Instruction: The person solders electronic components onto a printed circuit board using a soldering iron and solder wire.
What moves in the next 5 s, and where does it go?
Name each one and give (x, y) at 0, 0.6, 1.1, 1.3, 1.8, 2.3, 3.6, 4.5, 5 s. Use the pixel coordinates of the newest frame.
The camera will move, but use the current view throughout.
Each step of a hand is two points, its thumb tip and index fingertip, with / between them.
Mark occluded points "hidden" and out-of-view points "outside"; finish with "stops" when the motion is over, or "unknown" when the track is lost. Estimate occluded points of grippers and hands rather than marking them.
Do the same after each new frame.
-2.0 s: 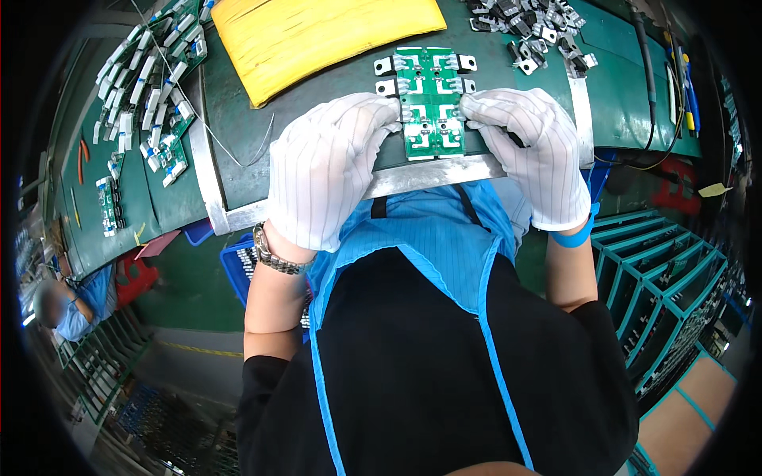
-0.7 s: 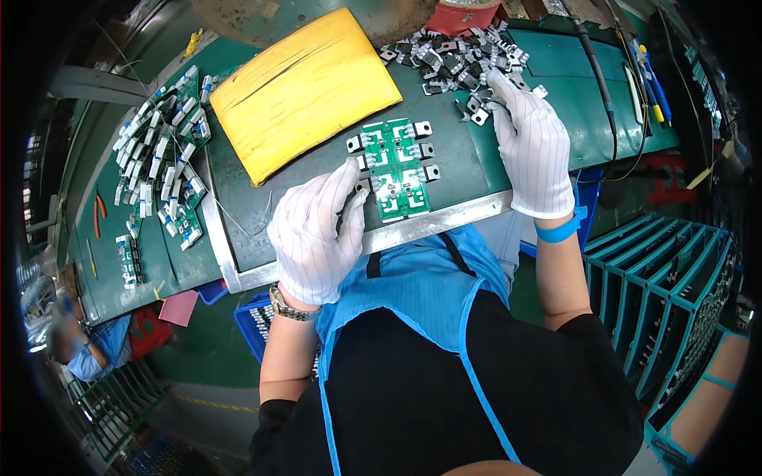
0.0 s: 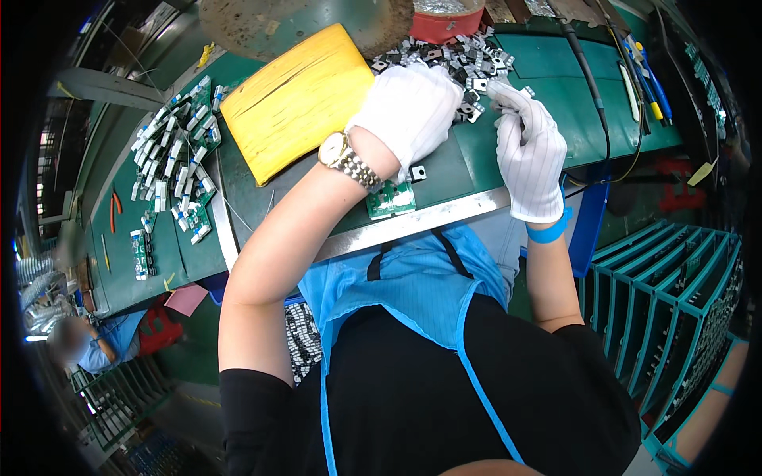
yellow pad: (300, 101) (300, 101) (300, 101) (300, 101) (300, 101) (300, 101) (306, 103) (383, 186) (390, 184)
black transistor with metal tab: hidden hidden hidden hidden (370, 206) (374, 205) (344, 185) stops
black transistor with metal tab: hidden hidden (488, 104) (464, 149) (420, 192) (418, 195) (327, 130) stops
left hand: (447, 111)/(437, 103) (372, 189)/(370, 156) (351, 221)/(349, 201) (363, 223)/(362, 202) (363, 222)/(367, 198) (358, 225)/(371, 200) (272, 140)/(220, 130) (402, 271)/(421, 249) (406, 253)/(414, 219)
right hand: (503, 110)/(495, 84) (496, 109)/(497, 88) (499, 112)/(498, 95) (480, 155)/(479, 134) (446, 201)/(437, 177) (440, 206)/(423, 180) (478, 169)/(473, 146) (381, 133)/(375, 66) (371, 154)/(402, 106)

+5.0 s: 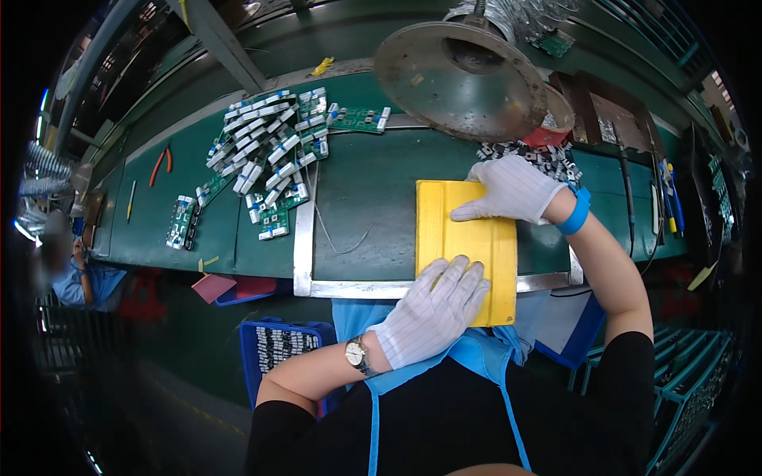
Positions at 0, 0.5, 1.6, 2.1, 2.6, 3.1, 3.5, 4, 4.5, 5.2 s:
yellow pad: (466, 248) (473, 246) (445, 228) stops
left hand: (464, 308)/(480, 281) (465, 321)/(479, 290) (423, 284)/(421, 243) (437, 243)/(447, 166) (445, 252)/(456, 169) (449, 251)/(459, 171) (448, 251)/(455, 170) (447, 249)/(454, 168) (444, 241)/(446, 157) (337, 240)/(338, 236)
right hand: (456, 219)/(484, 186) (471, 228)/(493, 198) (515, 231)/(490, 215) (477, 242)/(491, 181) (483, 247)/(495, 178) (480, 246)/(491, 180) (482, 245)/(494, 181) (469, 250)/(491, 177) (480, 236)/(502, 172) (502, 234)/(512, 184)

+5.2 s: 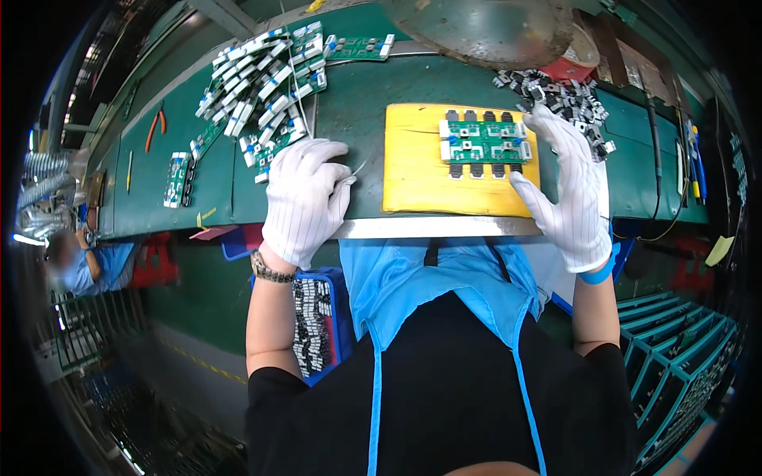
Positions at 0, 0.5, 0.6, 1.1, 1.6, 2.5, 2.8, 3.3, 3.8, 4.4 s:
soldering iron: (654, 133) (654, 133) (654, 133) (654, 133) (654, 133) (655, 139) (674, 132) (622, 133) (599, 202) (582, 218)
solder wire: (339, 181) (375, 155) (375, 158) (375, 161) (374, 164) (395, 219) (402, 196) (408, 176) (435, 184) (446, 182)
left hand: (342, 177)/(343, 173) (446, 220)/(456, 207) (445, 216)/(453, 203) (439, 216)/(450, 204) (435, 220)/(451, 203) (379, 221)/(372, 222) (389, 194)/(385, 191) (397, 178)/(392, 169) (420, 190)/(416, 182) (434, 191)/(426, 181)
right hand: (527, 171)/(539, 115) (488, 123)/(461, 84) (487, 124)/(460, 84) (474, 166)/(475, 93) (475, 171)/(476, 99) (669, 157)/(646, 137) (680, 133)/(675, 134) (604, 116)/(613, 97) (610, 216)/(602, 198) (567, 237)/(590, 214)

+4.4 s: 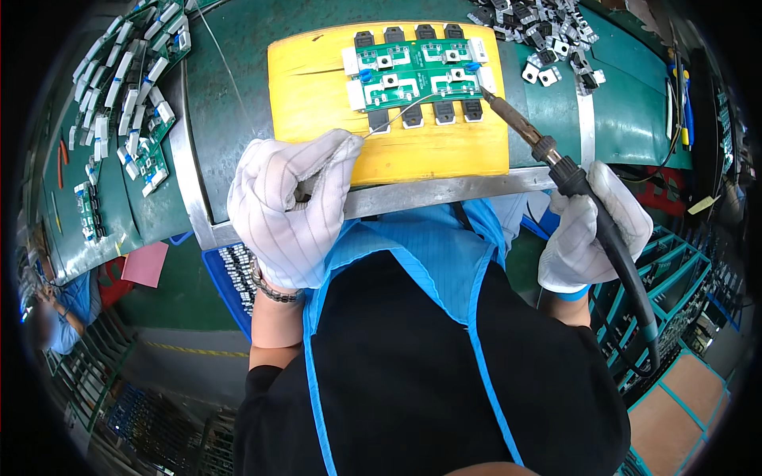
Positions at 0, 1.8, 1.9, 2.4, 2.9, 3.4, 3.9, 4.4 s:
soldering iron: (571, 181) (549, 177) (550, 178) (550, 178) (545, 178) (562, 173) (560, 163) (561, 165)
solder wire: (366, 137) (392, 126) (395, 126) (390, 126) (365, 131) (375, 134) (385, 135) hidden
left hand: (351, 150)/(335, 141) (373, 149)/(359, 137) (373, 149)/(362, 138) (372, 145)/(363, 129) (346, 142)/(347, 127) (356, 148)/(355, 133) (362, 146)/(368, 135) (422, 187)/(449, 167)
right hand: (548, 202)/(579, 169) (550, 177)/(553, 154) (550, 178)/(555, 154) (551, 180)/(556, 152) (542, 179)/(551, 152) (558, 176)/(565, 162) (563, 164)/(569, 151) (560, 165)/(564, 149)

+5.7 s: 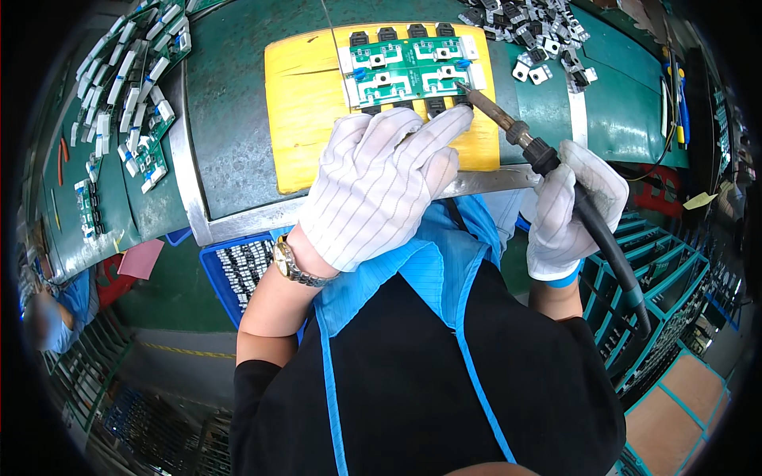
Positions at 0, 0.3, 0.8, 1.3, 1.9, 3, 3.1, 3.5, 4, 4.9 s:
soldering iron: (547, 162) (556, 159) (555, 152) (591, 127) (567, 70) (556, 148) (556, 147) (554, 150) (577, 151) (550, 151)
solder wire: (344, 89) (344, 91) (345, 90) (345, 92) (347, 89) (347, 89) (348, 89) (347, 89) (306, 25) (369, 124)
left hand: (426, 173)/(434, 155) (423, 171)/(442, 154) (432, 174)/(435, 157) (425, 168)/(442, 149) (421, 166)/(442, 154) (430, 169)/(435, 156) (431, 170)/(435, 155) (431, 169)/(435, 154) (416, 167)/(438, 158) (340, 136)/(353, 120)
right hand: (542, 165)/(565, 155) (555, 165)/(578, 148) (556, 162)/(572, 142) (606, 129)/(603, 107) (591, 68)/(571, 53) (561, 157)/(573, 137) (560, 157)/(569, 135) (558, 159)/(569, 136) (589, 158)/(593, 136) (569, 159)/(569, 135)

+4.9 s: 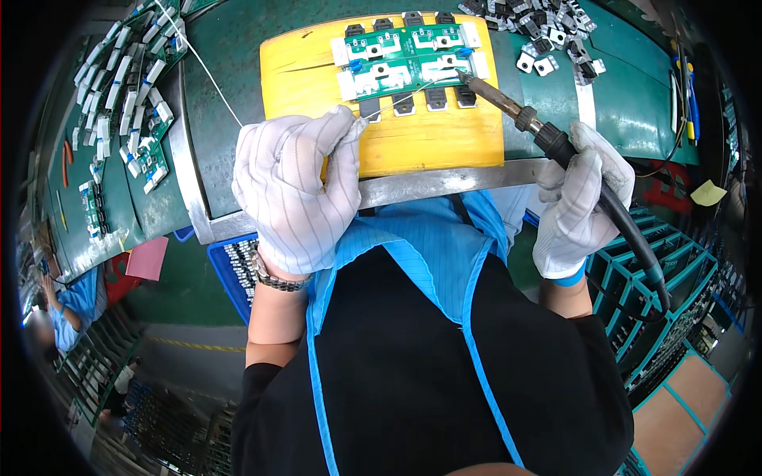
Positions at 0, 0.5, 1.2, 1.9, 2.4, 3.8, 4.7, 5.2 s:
soldering iron: (557, 145) (567, 150) (549, 141) (543, 145) (545, 147) (550, 155) (538, 139) (528, 133)
solder wire: (368, 118) (367, 116) (369, 122) (372, 121) (379, 116) (338, 123) (326, 132) (339, 111)
left hand: (339, 131)/(350, 114) (349, 129)/(357, 112) (342, 134)/(353, 118) (343, 135)/(354, 119) (361, 132)/(364, 115) (320, 134)/(317, 112) (308, 148)/(316, 113) (319, 136)/(326, 99)
right hand: (577, 154)/(576, 128) (578, 156)/(572, 126) (571, 153)/(570, 122) (565, 161)/(568, 127) (568, 160)/(566, 126) (585, 174)/(567, 136) (543, 161)/(560, 125) (525, 142)/(542, 117)

